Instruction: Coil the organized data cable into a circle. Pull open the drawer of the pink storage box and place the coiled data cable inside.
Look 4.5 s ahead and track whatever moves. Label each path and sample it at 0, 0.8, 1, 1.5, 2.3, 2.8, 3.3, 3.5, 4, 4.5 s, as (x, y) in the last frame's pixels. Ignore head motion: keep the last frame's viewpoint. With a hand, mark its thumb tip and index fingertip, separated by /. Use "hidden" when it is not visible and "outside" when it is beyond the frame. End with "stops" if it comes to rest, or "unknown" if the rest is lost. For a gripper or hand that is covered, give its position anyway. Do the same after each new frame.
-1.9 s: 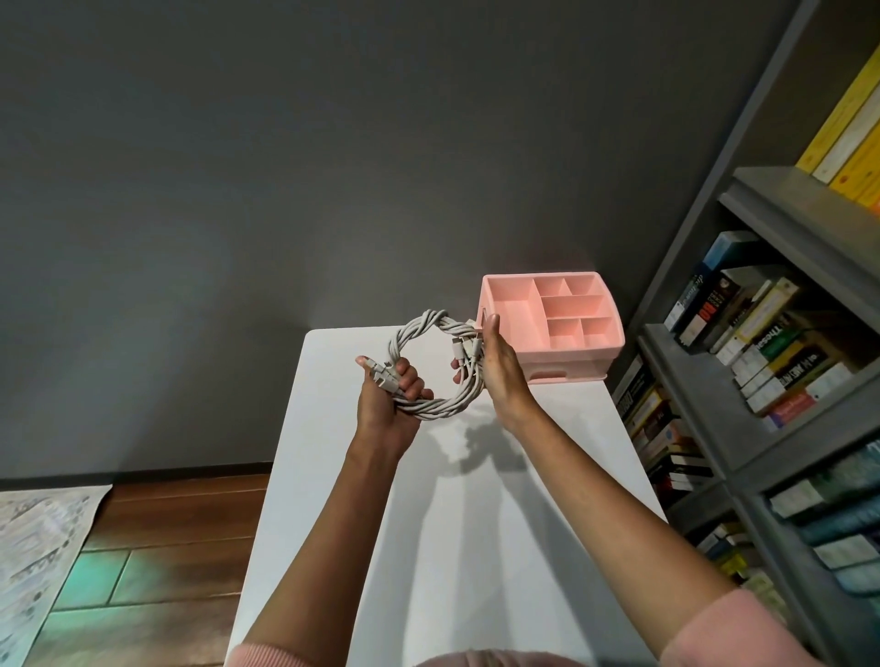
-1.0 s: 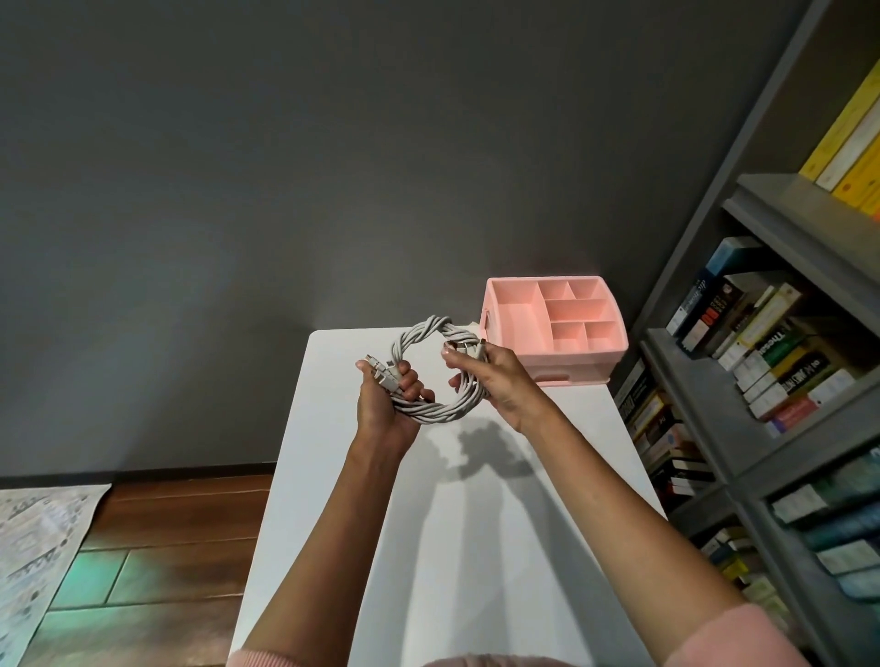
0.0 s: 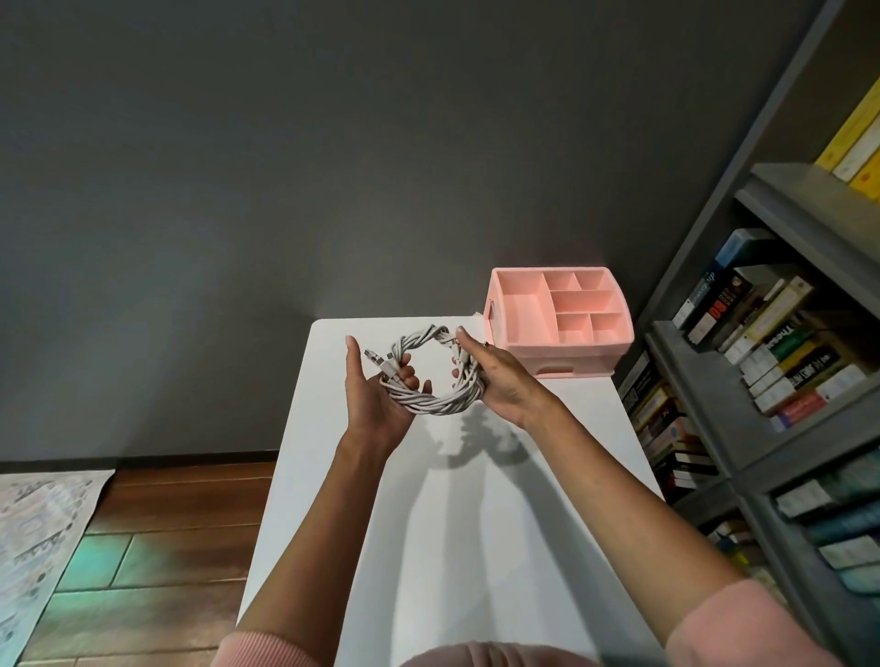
coiled white data cable: (432, 370) (405, 449) (397, 465) (391, 480) (394, 488) stops
left hand: (357, 334)/(409, 360) (377, 446)/(370, 452) (370, 464)/(363, 472) (369, 483)/(343, 468) (448, 402)/(438, 394) (529, 335)/(507, 278) (531, 350)/(505, 277) stops
right hand: (451, 336)/(435, 347) (421, 448)/(435, 429) (414, 464)/(430, 444) (404, 483)/(425, 463) (534, 427)/(525, 437) (577, 360)/(563, 371) (562, 358)/(557, 362) (558, 357)/(561, 364) (561, 356)/(557, 370) (564, 375)/(560, 386)

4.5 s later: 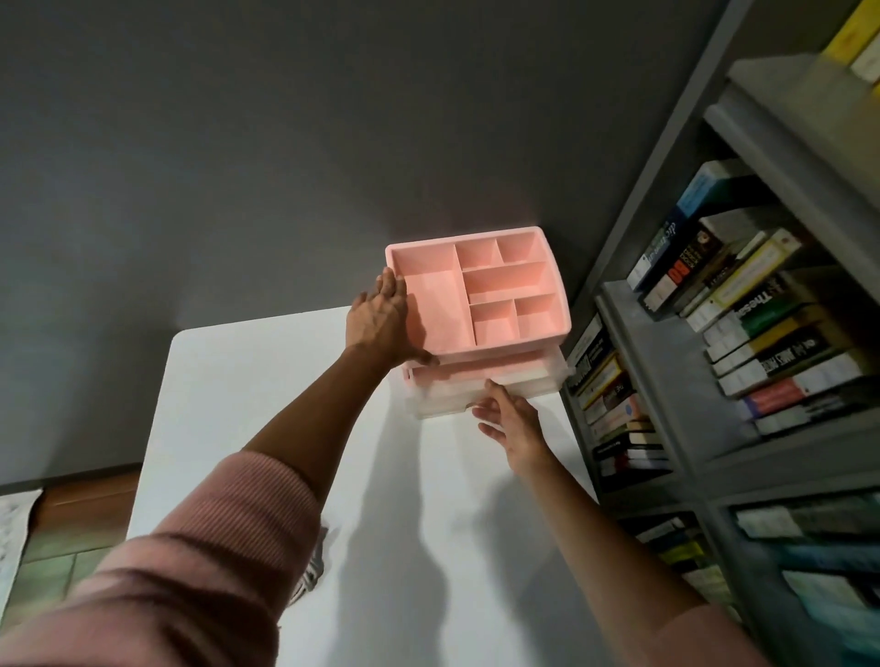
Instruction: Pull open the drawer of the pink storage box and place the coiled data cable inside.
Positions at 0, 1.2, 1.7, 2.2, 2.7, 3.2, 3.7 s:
coiled white data cable: (303, 564) (303, 564) (303, 564) (279, 537) (412, 402) (510, 400) (500, 395)
translucent plastic drawer: (488, 382) (497, 414) stops
left hand: (436, 363)/(401, 267) (404, 381)/(364, 310) (223, 495)/(193, 508) (245, 560)/(222, 546) (379, 407)/(348, 402) (479, 396)/(461, 410) (415, 343)/(396, 284)
right hand: (486, 383)/(482, 397) (511, 439)/(492, 463) (289, 518)/(327, 549) (281, 549)/(330, 513) (411, 406)/(451, 385) (520, 392)/(551, 391) (516, 388)/(533, 386)

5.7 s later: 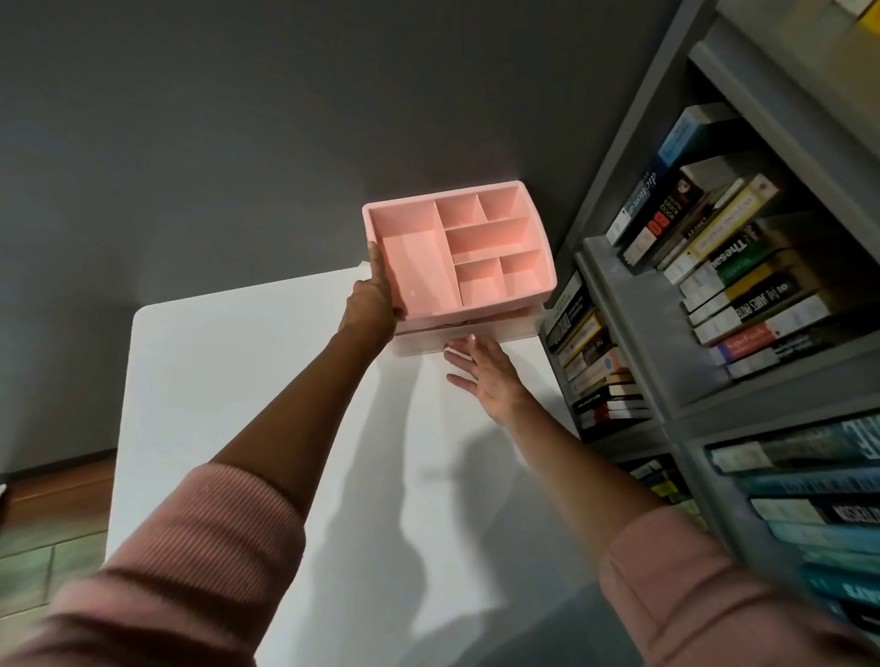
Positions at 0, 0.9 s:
left hand: (389, 311)/(374, 278) (392, 312)/(370, 241)

